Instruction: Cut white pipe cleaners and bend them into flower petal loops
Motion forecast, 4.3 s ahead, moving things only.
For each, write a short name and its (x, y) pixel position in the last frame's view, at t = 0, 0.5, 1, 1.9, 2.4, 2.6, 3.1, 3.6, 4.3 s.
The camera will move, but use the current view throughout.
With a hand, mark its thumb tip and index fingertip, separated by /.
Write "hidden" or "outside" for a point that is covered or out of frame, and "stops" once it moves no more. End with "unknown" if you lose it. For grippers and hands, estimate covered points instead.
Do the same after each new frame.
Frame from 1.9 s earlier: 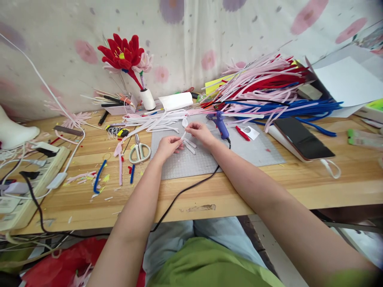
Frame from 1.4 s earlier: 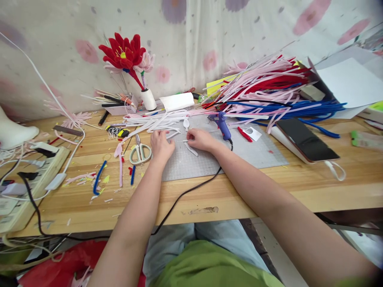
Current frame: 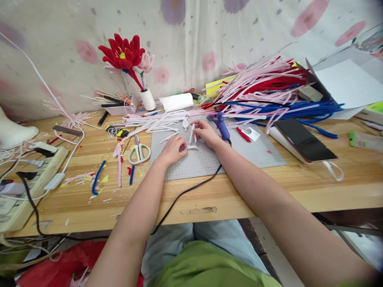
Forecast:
short white pipe cleaner piece: (193, 132) (190, 133) (185, 141) (180, 136) (185, 143) (185, 144) (185, 143) (182, 136) (167, 140)
short white pipe cleaner piece: (191, 147) (178, 137) (180, 140) (186, 156) (186, 156) (186, 156) (186, 156) (186, 156) (185, 149)
short white pipe cleaner piece: (168, 137) hidden hidden (170, 136) (174, 133) (178, 134) (180, 133) (166, 135) (166, 135)
left hand: (185, 149)/(186, 149) (180, 137)/(175, 134) (182, 140)/(180, 136) (167, 137)/(166, 133) (170, 137)/(171, 135) (175, 137)/(176, 135) (176, 138)/(179, 136) (174, 139)/(172, 124) (164, 128)/(166, 130)
right hand: (193, 132)/(191, 125) (191, 132)/(188, 127) (183, 135)/(180, 131) (185, 131)/(187, 126) (184, 130)/(185, 128) (182, 134)/(182, 130) (183, 133)/(183, 128) (186, 128)/(187, 125) (186, 151)/(186, 149)

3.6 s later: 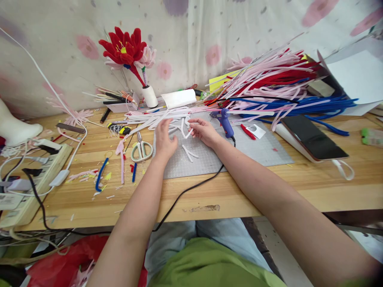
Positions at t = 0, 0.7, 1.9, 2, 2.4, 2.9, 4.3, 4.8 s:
short white pipe cleaner piece: (185, 133) (169, 137) (184, 140) (182, 140) (178, 137) (173, 137) (182, 135) (180, 135)
short white pipe cleaner piece: (189, 153) (187, 147) (185, 133) (183, 134) (180, 130) (187, 131) (182, 136) (181, 137)
left hand: (176, 136)/(174, 121) (166, 125)/(168, 128) (185, 141)/(187, 138) (186, 140)/(186, 138) (182, 135)/(182, 129) (177, 134)/(179, 128) (185, 132)/(182, 134) (182, 131)/(179, 131)
right hand: (189, 125)/(189, 122) (189, 148)/(189, 147) (182, 131)/(184, 130) (182, 136)/(182, 135) (182, 134)/(182, 132) (191, 131)/(194, 132) (183, 139)/(185, 137) (186, 136)/(186, 136)

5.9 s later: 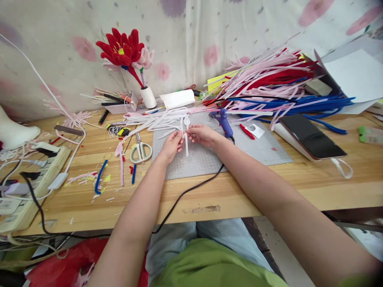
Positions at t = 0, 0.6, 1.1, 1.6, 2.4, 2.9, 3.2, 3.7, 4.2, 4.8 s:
short white pipe cleaner piece: (184, 136) (186, 133) (185, 133) (185, 131) (191, 129) (189, 133) (188, 133) (188, 133) (185, 133) (185, 130)
short white pipe cleaner piece: (186, 140) (187, 138) (186, 133) (188, 131) (192, 129) (190, 133) (189, 132) (189, 132) (186, 133) (186, 130)
left hand: (184, 130)/(183, 136) (186, 134)/(187, 139) (185, 135)/(186, 138) (185, 132)/(184, 138) (187, 133)/(191, 136) (189, 134)/(189, 138) (187, 136)/(188, 137) (186, 135)/(188, 137) (186, 136)/(187, 137) (185, 131)/(184, 136)
right hand: (184, 132)/(188, 131) (186, 128)/(190, 128) (184, 127)/(188, 128) (184, 131)/(185, 130) (189, 124)/(195, 124) (186, 130)/(191, 129) (186, 129)/(191, 128) (190, 121)/(196, 120) (185, 129)/(185, 127) (182, 125)/(186, 126)

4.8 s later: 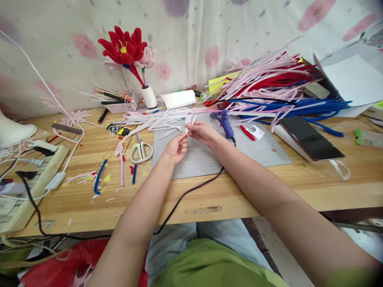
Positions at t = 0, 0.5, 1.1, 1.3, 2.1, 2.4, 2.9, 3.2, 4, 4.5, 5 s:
short white pipe cleaner piece: (187, 130) (169, 126) (154, 127) (170, 128) (182, 129) (181, 129) (185, 133) (183, 131) (180, 130) (181, 130) (183, 130)
short white pipe cleaner piece: (188, 130) (169, 126) (154, 127) (170, 128) (183, 130) (182, 130) (185, 133) (183, 132) (180, 131) (182, 130) (184, 130)
short white pipe cleaner piece: (167, 133) (167, 133) (166, 132) (178, 139) (187, 136) (186, 135) (188, 137) (188, 135) (185, 135) (191, 141) (187, 143)
left hand: (186, 131)/(186, 136) (170, 126)/(171, 130) (155, 126)/(157, 127) (170, 129)/(172, 132) (184, 136)/(184, 137) (182, 135)/(182, 136) (186, 138)/(187, 140) (183, 135)/(184, 139) (180, 131)/(181, 136) (187, 134)/(185, 138) (190, 135)/(187, 138)
right hand: (184, 125)/(188, 126) (177, 121)/(177, 124) (176, 133)/(175, 132) (189, 137)/(185, 137) (187, 137)/(188, 131) (186, 135)/(187, 129) (189, 138)/(189, 129) (192, 137)/(189, 131) (188, 133)/(191, 134) (188, 132)/(190, 129) (189, 137)/(190, 129)

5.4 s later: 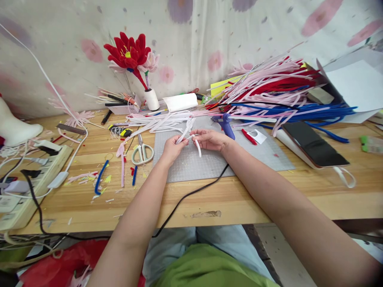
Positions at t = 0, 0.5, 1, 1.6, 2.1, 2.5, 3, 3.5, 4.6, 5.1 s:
short white pipe cleaner piece: (185, 133) (187, 136) (187, 138) (189, 135) (189, 137) (186, 135) (189, 134) (190, 136) (191, 140) (186, 139)
short white pipe cleaner piece: (186, 133) (187, 136) (188, 138) (190, 135) (190, 137) (187, 135) (190, 134) (190, 136) (191, 142) (186, 139)
short white pipe cleaner piece: (197, 145) (204, 135) (203, 139) (204, 141) (204, 143) (204, 137) (202, 138) (201, 141) (197, 144) (188, 142)
left hand: (189, 141)/(187, 143) (185, 139)/(187, 137) (185, 140)/(188, 137) (188, 135)/(189, 135) (192, 139)/(190, 136) (185, 136)/(186, 134) (191, 137)/(188, 136) (192, 138)/(188, 136) (195, 143)/(190, 141) (186, 136)/(186, 137)
right hand: (194, 140)/(192, 134) (198, 122)/(203, 125) (199, 125)/(205, 124) (192, 131)/(195, 131) (192, 126)/(199, 128) (197, 123)/(202, 126) (194, 125)/(199, 128) (191, 131)/(196, 133) (190, 132)/(194, 134) (186, 138)/(190, 137)

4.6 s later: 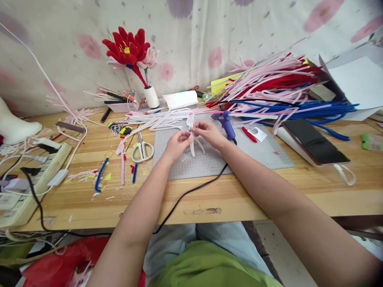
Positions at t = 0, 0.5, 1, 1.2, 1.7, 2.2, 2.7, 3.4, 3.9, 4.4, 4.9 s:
short white pipe cleaner piece: (191, 138) (186, 136) (184, 135) (179, 133) (179, 130) (181, 131) (180, 132) (182, 134) (177, 135) (176, 134) (173, 136)
short white pipe cleaner piece: (191, 140) (186, 137) (184, 135) (179, 134) (180, 131) (182, 132) (181, 133) (182, 135) (177, 135) (176, 134) (173, 136)
short white pipe cleaner piece: (197, 141) (188, 139) (185, 137) (181, 136) (181, 132) (183, 132) (182, 134) (183, 136) (178, 136) (177, 135) (174, 137)
left hand: (195, 140)/(190, 138) (186, 134)/(186, 135) (185, 133)/(183, 134) (179, 131)/(178, 133) (182, 127)/(179, 131) (183, 129)/(183, 128) (179, 126)/(181, 131) (179, 126)/(183, 131) (177, 129)/(183, 135) (175, 127)/(182, 130) (172, 130)/(178, 133)
right hand: (190, 129)/(195, 131) (186, 136)/(190, 134) (186, 138)/(189, 138) (185, 139)/(189, 139) (178, 138)/(181, 141) (180, 140)/(187, 141) (184, 144)/(188, 143) (180, 144)/(184, 144) (178, 140)/(179, 143) (178, 137)/(180, 145) (177, 140)/(180, 143)

